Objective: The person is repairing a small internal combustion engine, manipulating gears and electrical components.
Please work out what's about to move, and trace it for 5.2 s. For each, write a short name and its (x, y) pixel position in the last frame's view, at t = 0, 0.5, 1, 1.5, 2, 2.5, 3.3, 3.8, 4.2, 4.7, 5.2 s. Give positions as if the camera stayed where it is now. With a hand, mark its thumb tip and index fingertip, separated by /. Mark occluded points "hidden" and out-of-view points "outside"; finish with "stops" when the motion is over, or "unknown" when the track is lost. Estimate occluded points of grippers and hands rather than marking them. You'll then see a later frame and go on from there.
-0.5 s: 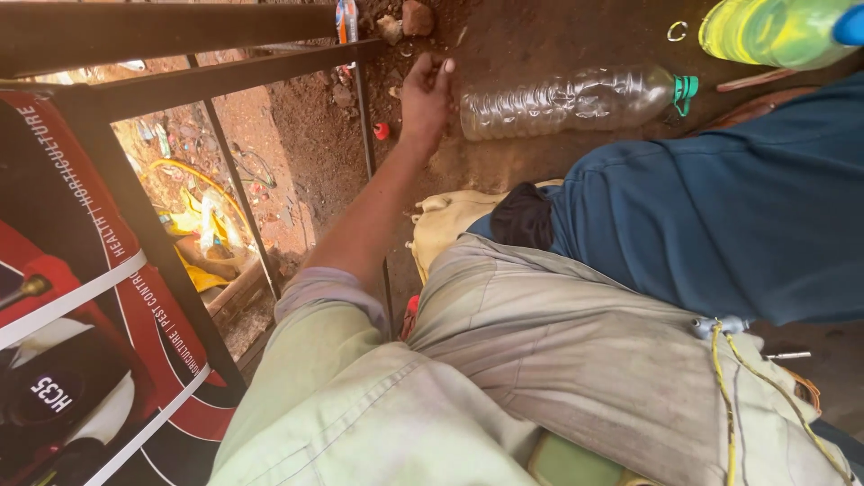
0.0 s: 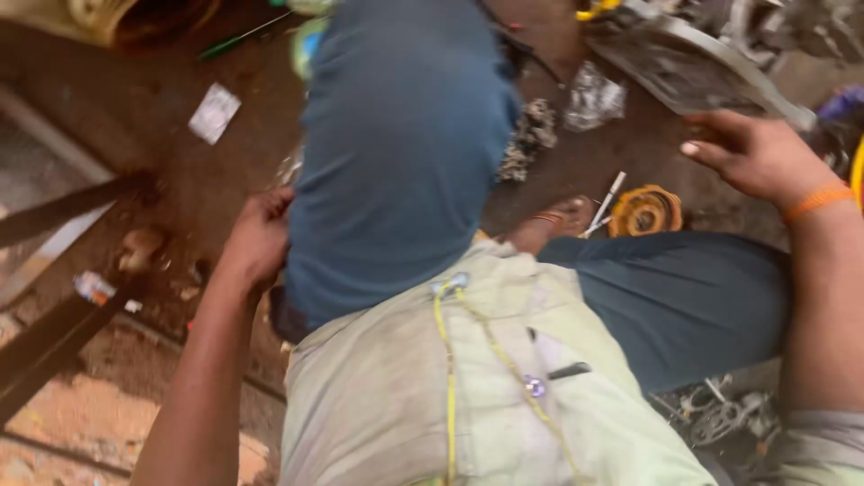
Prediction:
short black wire with yellowish connector: hidden (563, 212) (773, 248) (773, 244) (793, 275) (778, 279) (778, 263) hidden hidden hidden hidden
left hand: (307, 188)/(315, 185) (523, 237)/(540, 200) (788, 245)/(767, 231) (778, 250)/(769, 238) (799, 270)/(796, 259) (793, 278)/(790, 268) (770, 273)/(774, 264) (798, 289)/(802, 286) (762, 291)/(764, 288) (738, 266)/(744, 259) (790, 260)/(784, 254)
right hand: (700, 155)/(707, 130) (729, 178)/(739, 135) (751, 258)/(762, 244) (772, 261)/(785, 253) (765, 283)/(784, 270) (758, 289)/(770, 282) (768, 276)/(785, 266) (798, 294)/(817, 290) (798, 294)/(812, 294) (834, 336)/(845, 329) (843, 341)/outside

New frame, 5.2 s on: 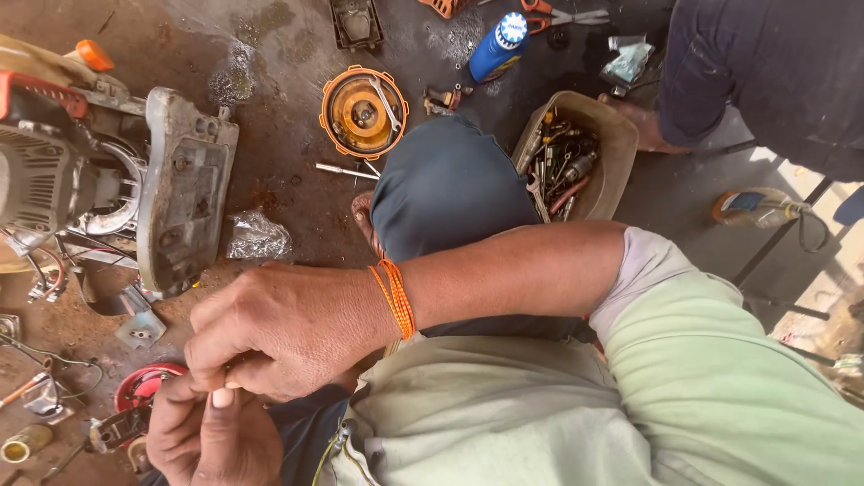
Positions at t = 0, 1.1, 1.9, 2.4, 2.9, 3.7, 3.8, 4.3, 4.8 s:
short black wire with yellowish connector: hidden hidden hidden hidden (303, 343) (295, 371) (302, 366) (283, 358) (287, 359)
left hand: (213, 391)/(216, 376) (273, 408)/(273, 382) (196, 417)/(205, 382) (52, 423)/(48, 421) (292, 343)/(307, 321) (297, 373)/(283, 357) (303, 372)/(288, 354) (278, 383)/(268, 371) (283, 378)/(270, 380)
right hand: (234, 383)/(217, 382) (340, 374)/(331, 358) (499, 163)/(500, 154) (486, 270)/(474, 269) unknown

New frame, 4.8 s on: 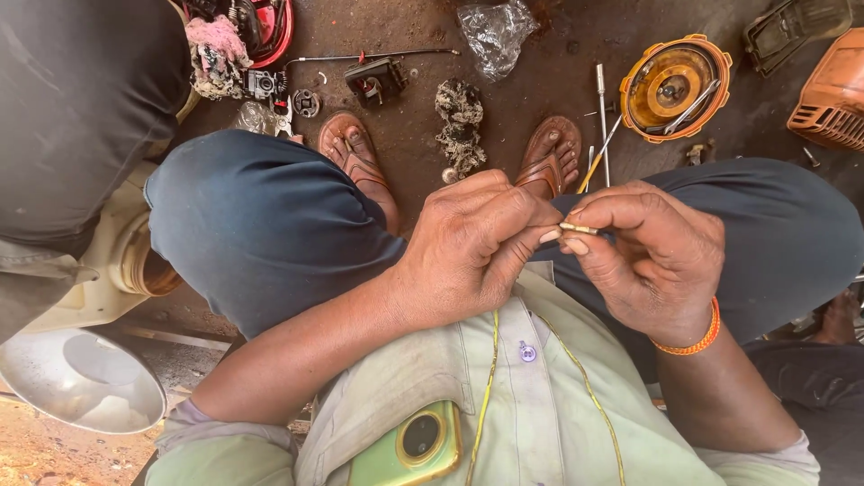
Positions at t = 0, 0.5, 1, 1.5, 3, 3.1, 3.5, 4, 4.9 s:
short black wire with yellowish connector: (574, 228) (591, 206) (604, 112) (498, 185) (540, 30) outside (407, 79) (401, 187) (393, 113)
left hand: (555, 239)/(547, 229) (555, 223)/(557, 209) (540, 168)/(541, 166) (484, 174)/(489, 157) (477, 124)/(471, 126) (423, 41)/(415, 43) (313, 78)/(311, 70) (383, 239)/(383, 217) (323, 213)/(321, 202)
right hand: (568, 227)/(584, 215) (626, 209)/(633, 204) (758, 194)/(747, 176) (559, 243)/(556, 230) (738, 255)/(748, 245) unknown

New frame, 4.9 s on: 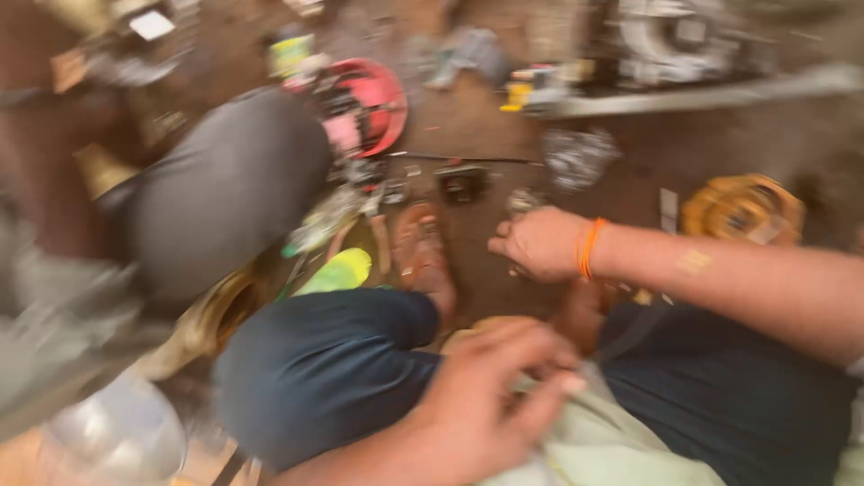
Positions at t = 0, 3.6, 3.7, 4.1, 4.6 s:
short black wire with yellowish connector: (645, 324) (733, 138) (727, 142) (704, 157) (677, 174)
green-handled pliers: hidden hidden hidden outside (698, 366)
left hand: (574, 404)/(565, 388) (666, 202)/(676, 198) (675, 203)/(684, 199) (687, 201)/(688, 188) (632, 215)/(640, 199)

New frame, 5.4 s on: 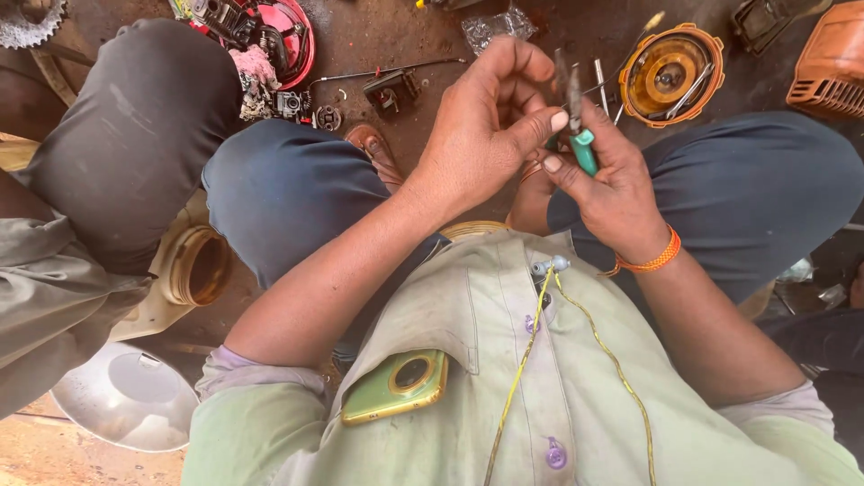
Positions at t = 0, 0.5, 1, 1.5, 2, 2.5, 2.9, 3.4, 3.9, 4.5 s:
short black wire with yellowish connector: (598, 86) (568, 104) (564, 105) (559, 106) (550, 110) hidden hidden hidden hidden hidden
green-handled pliers: (576, 124) (570, 155) (610, 135) (587, 126) (575, 136) (584, 126) (581, 129) (571, 118) (595, 151) (505, 107)
left hand: (557, 106)/(546, 81) (566, 160)/(588, 133) (542, 137)/(551, 124) (540, 117)/(560, 71) (542, 125)/(556, 100) (565, 124)/(558, 122) (560, 120)/(559, 120) (544, 133)/(553, 128) (543, 159)/(555, 152) outside
right hand: (550, 159)/(556, 97) (544, 170)/(551, 152) (568, 178)/(545, 165) (569, 146)/(591, 70) (552, 149)/(564, 95) (564, 134)/(578, 81) (562, 137)/(576, 75) (589, 140)/(582, 82) (588, 173)/(572, 153) (527, 112)/(522, 96)

